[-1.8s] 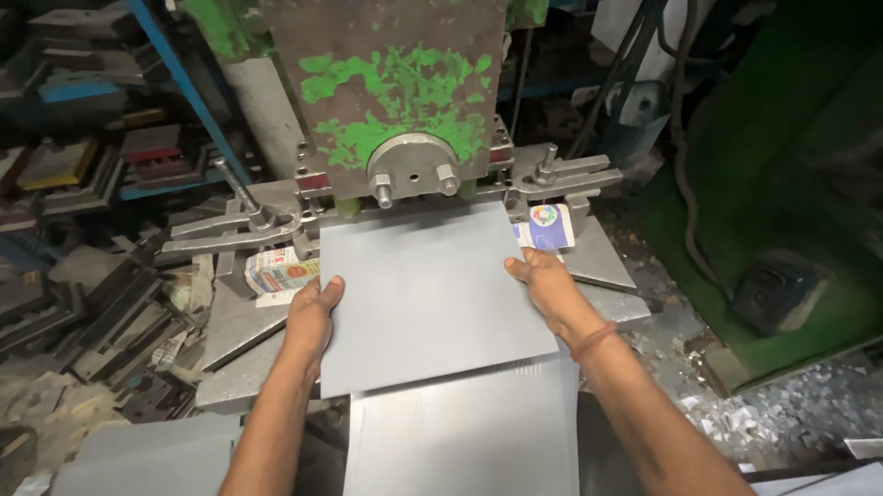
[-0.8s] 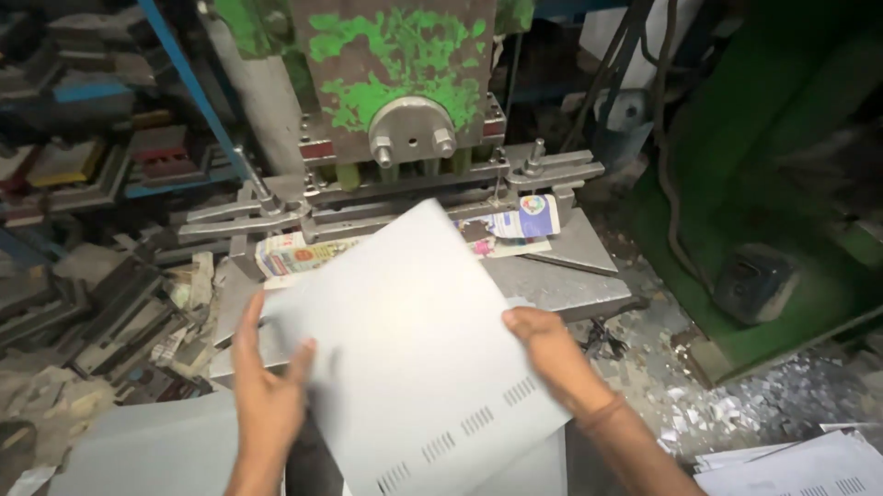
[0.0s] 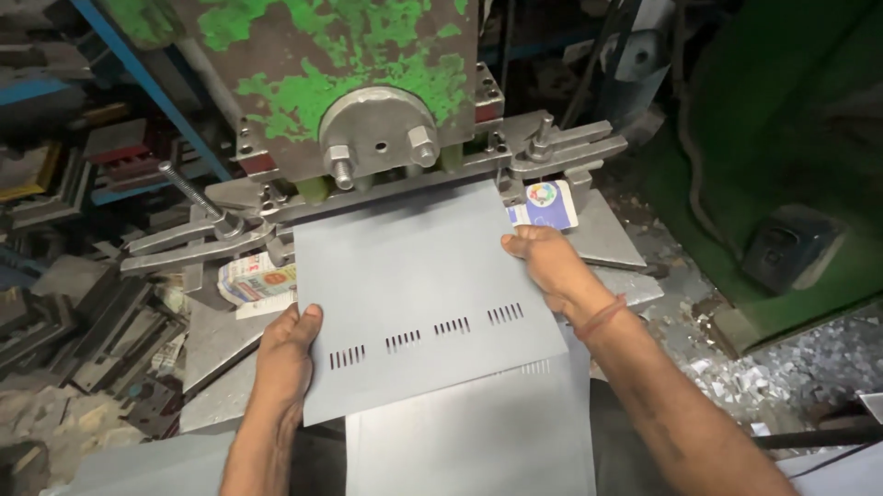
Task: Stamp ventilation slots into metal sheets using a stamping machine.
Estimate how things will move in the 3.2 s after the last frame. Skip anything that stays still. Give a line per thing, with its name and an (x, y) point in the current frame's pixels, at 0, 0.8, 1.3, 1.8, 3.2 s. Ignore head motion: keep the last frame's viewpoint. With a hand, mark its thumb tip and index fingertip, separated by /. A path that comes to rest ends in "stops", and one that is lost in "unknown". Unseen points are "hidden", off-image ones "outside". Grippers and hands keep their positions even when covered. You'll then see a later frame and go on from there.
grey metal sheet: (421, 300) (384, 443) outside stops
grey metal sheet: hidden hidden (295, 445) (417, 295) outside
right hand: (509, 242)/(499, 240) (531, 354)/(516, 358) (468, 379)/(462, 380) (501, 240)/(503, 247) (394, 402)/(408, 368)

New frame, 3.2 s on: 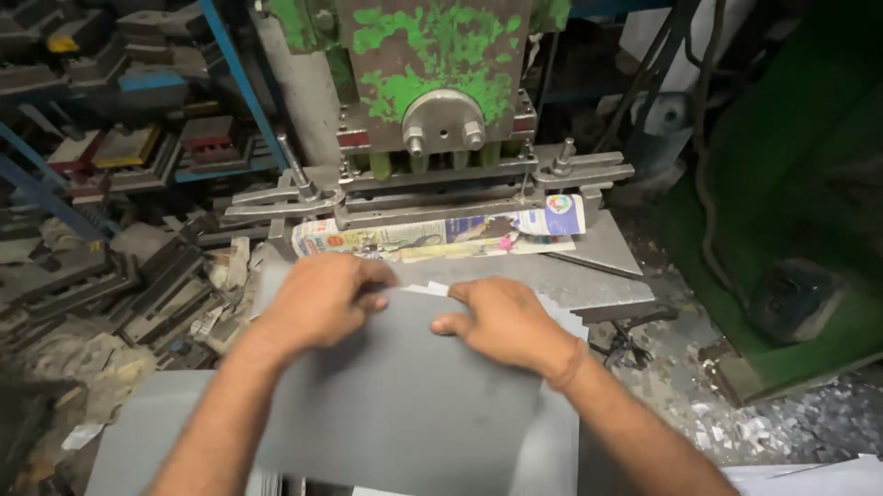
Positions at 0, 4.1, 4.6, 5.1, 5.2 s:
grey metal sheet: (400, 393) (484, 409) stops
grey metal sheet: hidden (198, 415) (306, 376) (408, 339) (435, 315)

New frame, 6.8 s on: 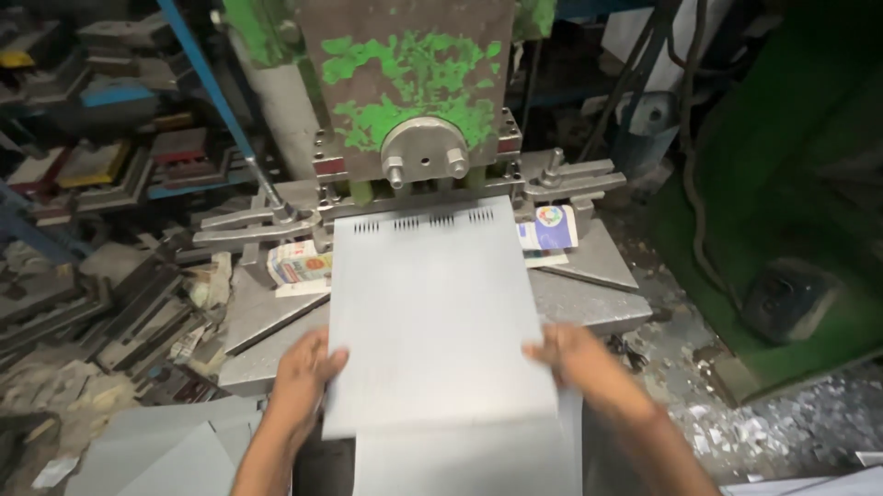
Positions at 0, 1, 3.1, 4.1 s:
grey metal sheet: (435, 317) (437, 294) (493, 381) (493, 381)
grey metal sheet: (186, 468) (186, 468) (283, 404) (425, 294)
left hand: (340, 357)/(342, 335) (343, 318)/(354, 315) unknown
right hand: (528, 345)/(532, 353) (518, 267)/(509, 267) (462, 403)/(446, 401) (519, 264)/(520, 250)

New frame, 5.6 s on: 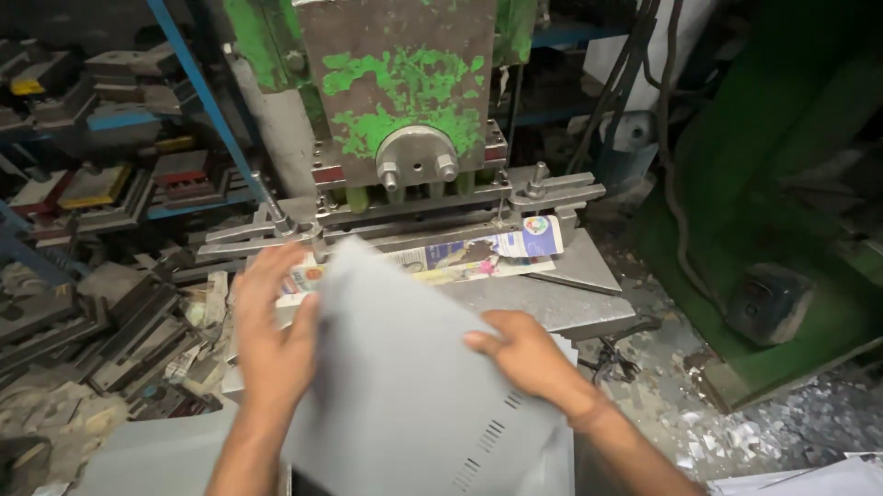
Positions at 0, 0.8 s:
grey metal sheet: (407, 386) (436, 294)
left hand: (323, 301)/(316, 266) (358, 317)/(366, 312)
right hand: (469, 339)/(475, 328) (509, 277)/(500, 283)

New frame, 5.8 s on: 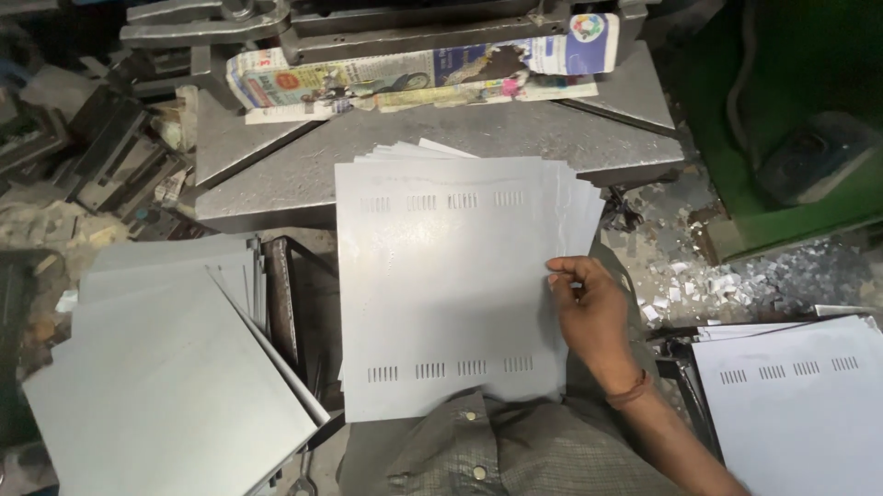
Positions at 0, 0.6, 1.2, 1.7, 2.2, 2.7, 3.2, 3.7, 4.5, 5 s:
grey metal sheet: (172, 400) (74, 349) (564, 232) (483, 172) (444, 133) (435, 110) (439, 111) (428, 156) (441, 145) (430, 111)
right hand: (557, 280)/(552, 269) (501, 283)/(496, 263) (615, 294)/(584, 246) (614, 191)/(589, 168) (556, 106)/(542, 100) (533, 59)/(531, 55) (531, 55)/(530, 53) (555, 157)/(543, 147) (556, 118)/(534, 128) (538, 59)/(528, 63)

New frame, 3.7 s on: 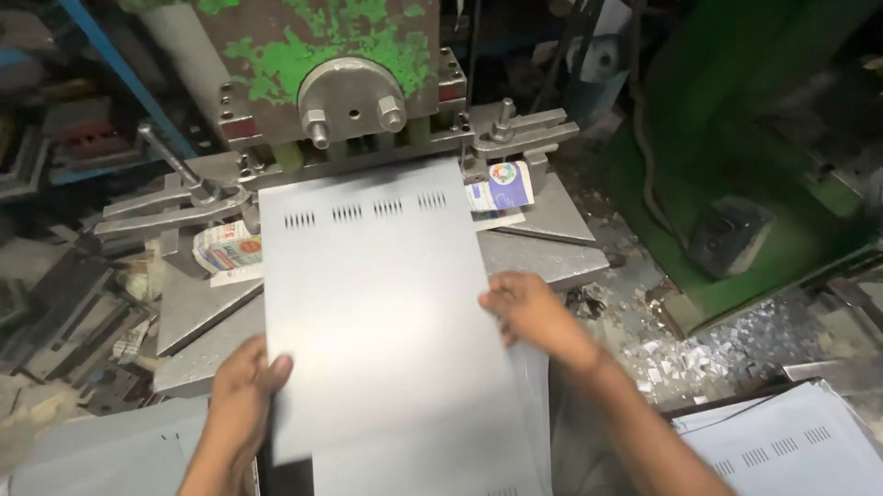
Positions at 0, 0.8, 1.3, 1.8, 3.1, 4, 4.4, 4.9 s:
grey metal sheet: (384, 306) (394, 294) (382, 263) (389, 259) hidden hidden hidden hidden
stack of slotted metal sheets: (435, 471) (435, 471) (435, 471) (435, 471) (422, 410) (642, 367) (817, 414) outside
left hand: (282, 359)/(288, 341) (295, 366)/(308, 350) (283, 290)/(293, 293) (289, 281)/(297, 282) (344, 401)/(330, 388) (390, 335)/(390, 309) (707, 459)/(686, 425) (526, 477)/(530, 458)
right hand: (490, 294)/(479, 286) (485, 262)/(470, 269) (466, 212)/(459, 214) (461, 205)/(459, 210) (494, 391)/(498, 367) (686, 336)/(681, 327) outside (799, 487)/(829, 467)

